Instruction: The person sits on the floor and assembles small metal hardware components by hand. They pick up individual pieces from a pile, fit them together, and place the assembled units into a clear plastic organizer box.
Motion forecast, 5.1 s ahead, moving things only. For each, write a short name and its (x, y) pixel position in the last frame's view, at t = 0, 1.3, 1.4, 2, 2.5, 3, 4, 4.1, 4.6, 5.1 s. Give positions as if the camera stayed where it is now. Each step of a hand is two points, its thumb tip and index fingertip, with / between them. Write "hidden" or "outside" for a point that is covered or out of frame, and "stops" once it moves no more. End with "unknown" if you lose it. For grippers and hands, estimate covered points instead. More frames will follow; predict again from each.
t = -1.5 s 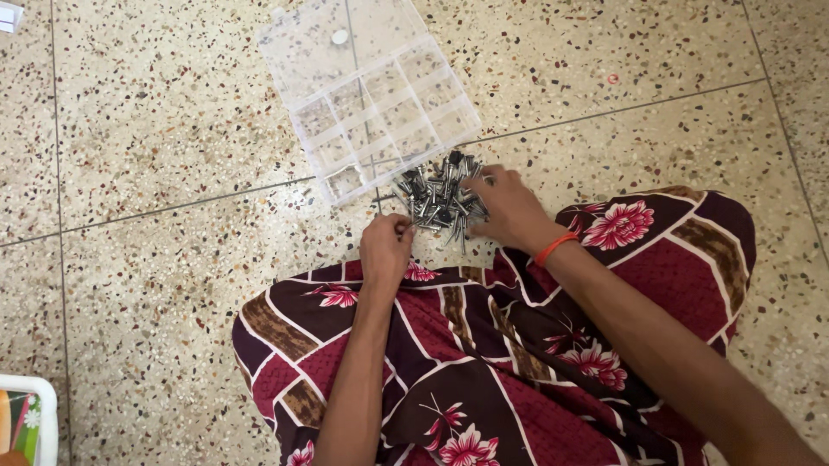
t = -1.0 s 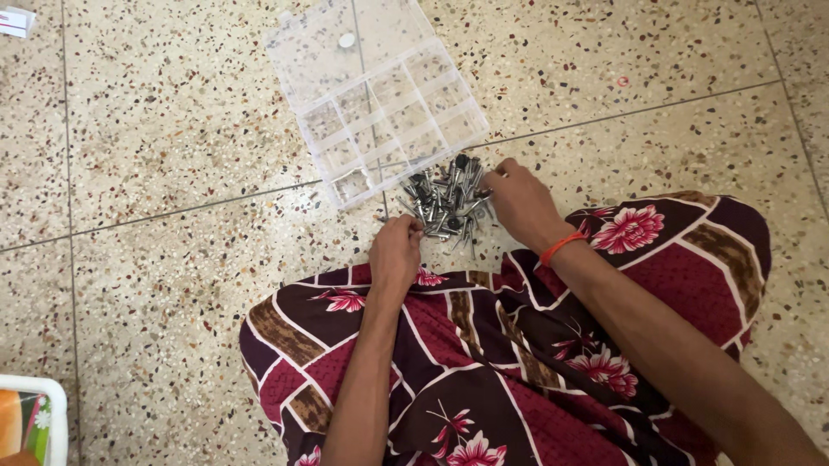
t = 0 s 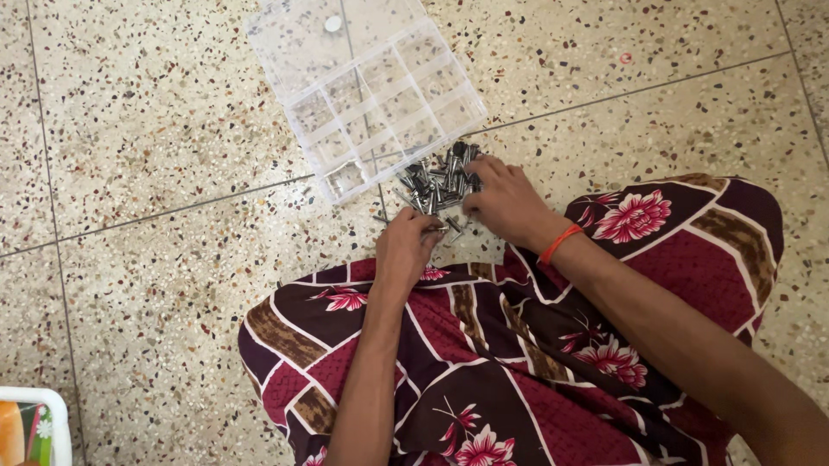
pile of metal screws and bolts: (439, 185) (441, 198) (443, 200) (439, 207) stops
left hand: (441, 234)/(438, 225) (421, 223)/(420, 189) (414, 225)/(424, 194) (416, 228)/(412, 191) (417, 226)/(413, 192) (417, 224)/(411, 198) (417, 227)/(415, 198) (417, 227)/(415, 199) (417, 227)/(415, 197) (431, 238)/(413, 196)
right hand: (474, 217)/(471, 214) (460, 207)/(450, 167) (464, 208)/(453, 187) (446, 205)/(433, 173) (439, 199)/(439, 170) (455, 187)/(442, 167) (457, 199)/(458, 187) (459, 201)/(452, 181) (460, 194)/(454, 189) (461, 213)/(470, 154)

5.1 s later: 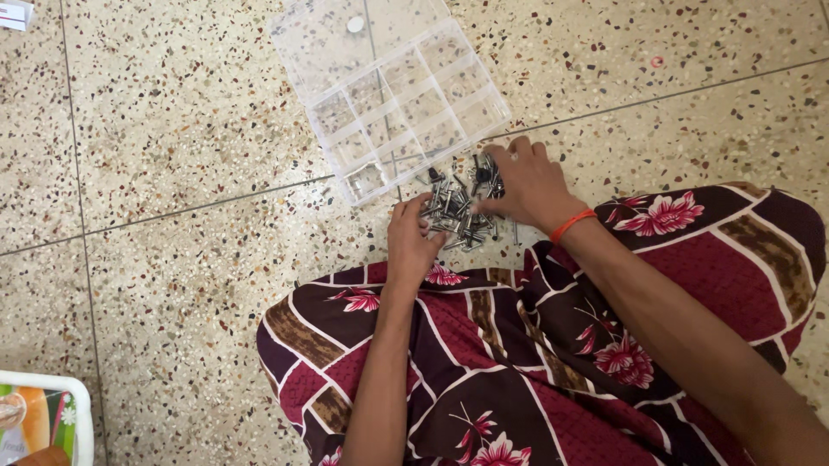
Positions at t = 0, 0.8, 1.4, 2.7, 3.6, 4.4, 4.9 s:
pile of metal screws and bolts: (462, 207) (469, 201) (465, 204) (467, 195) (469, 187) stops
left hand: (447, 236)/(431, 194) (454, 245)/(434, 196) (437, 229)/(435, 199) (397, 214)/(382, 189) (438, 242)/(432, 239) (444, 241)/(434, 229) (452, 234)/(443, 214)
right hand: (479, 213)/(490, 153) (508, 236)/(509, 169) (480, 228)/(479, 194) (487, 231)/(468, 221) (500, 211)/(507, 204) (518, 206)/(514, 201) (520, 220)/(522, 212)

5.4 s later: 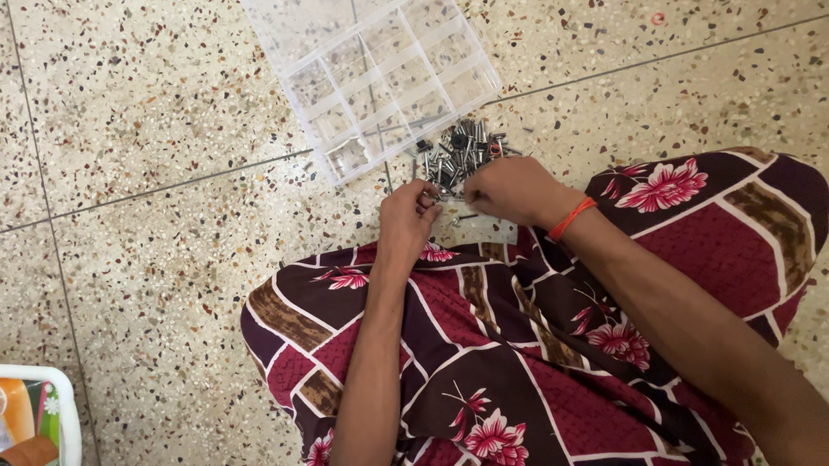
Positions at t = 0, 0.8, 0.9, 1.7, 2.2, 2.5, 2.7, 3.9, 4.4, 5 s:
left hand: (440, 208)/(435, 191) (440, 206)/(436, 187) (442, 205)/(439, 187) (442, 193)/(443, 183) (443, 189)/(432, 182) (441, 189)/(431, 177) (438, 187)/(431, 179) (399, 159)/(385, 148) (397, 160)/(386, 149) (392, 160)/(385, 150)
right hand: (474, 207)/(475, 202) (472, 204)/(470, 199) (471, 200)/(470, 198) (447, 198)/(442, 185) (449, 192)/(445, 185) (446, 188)/(452, 178) (443, 188)/(447, 178) (392, 106)/(397, 108) stops

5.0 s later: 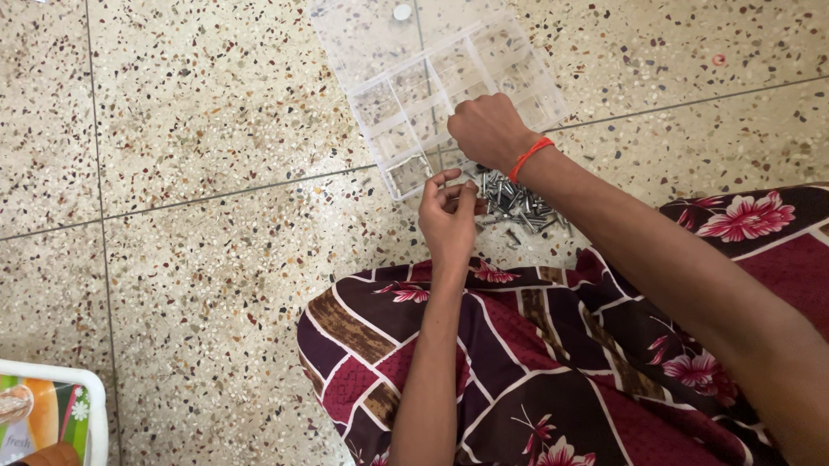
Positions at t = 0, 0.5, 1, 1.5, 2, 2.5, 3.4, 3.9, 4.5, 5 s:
pile of metal screws and bolts: (517, 203) (517, 203) (517, 203) (517, 203) (517, 203) (517, 203) (517, 203) (517, 203) (532, 199) (535, 199)
left hand: (471, 183)/(461, 173) (468, 192)/(466, 188) (483, 222)/(476, 202) (508, 234)/(501, 218) (510, 237)/(509, 229) (508, 231)/(502, 229) (498, 232)/(498, 210) (492, 224)/(494, 200) (501, 223)/(498, 198) (512, 228)/(510, 201)
right hand: (470, 132)/(472, 133) (527, 138)/(525, 134) (552, 247)/(535, 220) (552, 247)/(530, 226) (546, 252)/(531, 241) (549, 234)/(547, 228) (548, 241)/(533, 222) (555, 230)/(539, 206) (567, 223)/(550, 216) (570, 208)/(559, 203)

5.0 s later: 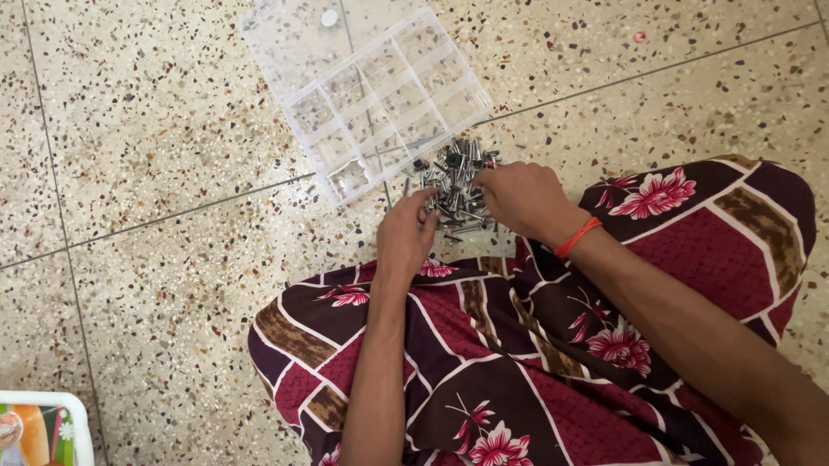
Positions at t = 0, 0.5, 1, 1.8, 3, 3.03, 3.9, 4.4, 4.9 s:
left hand: (438, 215)/(433, 189) (455, 226)/(454, 201) (458, 231)/(448, 214) (458, 246)/(447, 224) (446, 226)/(445, 211) (446, 226)/(445, 212) (452, 223)/(448, 214) (451, 214)/(449, 208) (451, 212)/(449, 206)
right hand: (489, 190)/(481, 186) (491, 208)/(491, 209) (499, 229)/(517, 214) (525, 231)/(532, 211) (492, 216)/(478, 210) (493, 214)/(482, 210) (480, 201)/(488, 201) (475, 199)/(485, 192) (481, 201)/(482, 190)

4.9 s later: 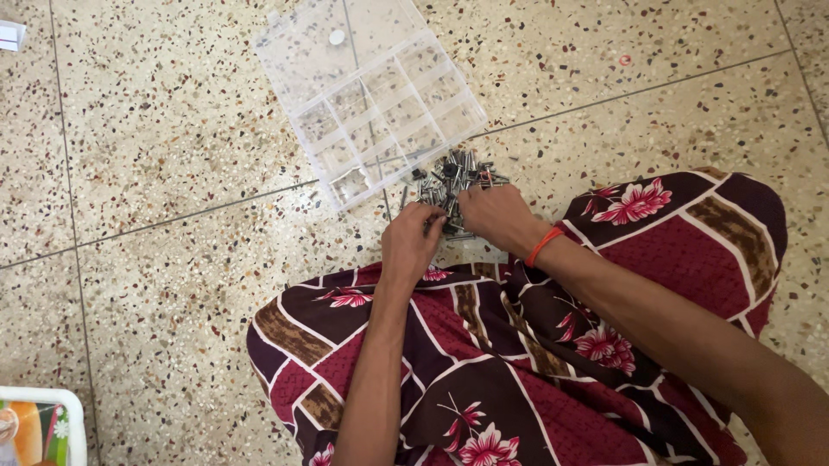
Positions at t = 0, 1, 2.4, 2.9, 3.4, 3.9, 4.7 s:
small silver screw: hidden (434, 204) (390, 155) hidden hidden hidden hidden
left hand: (443, 219)/(441, 213) (434, 208)/(443, 206) (355, 185)/(356, 185) (347, 182)/(350, 182) (348, 182)/(351, 182) (349, 183)/(350, 184) (365, 184)/(368, 184)
right hand: (473, 210)/(474, 200) (443, 213)/(447, 201) (393, 157)/(395, 150) (379, 146)/(380, 144) (380, 147)/(383, 145) (380, 146)/(381, 145) (435, 179)/(437, 168)

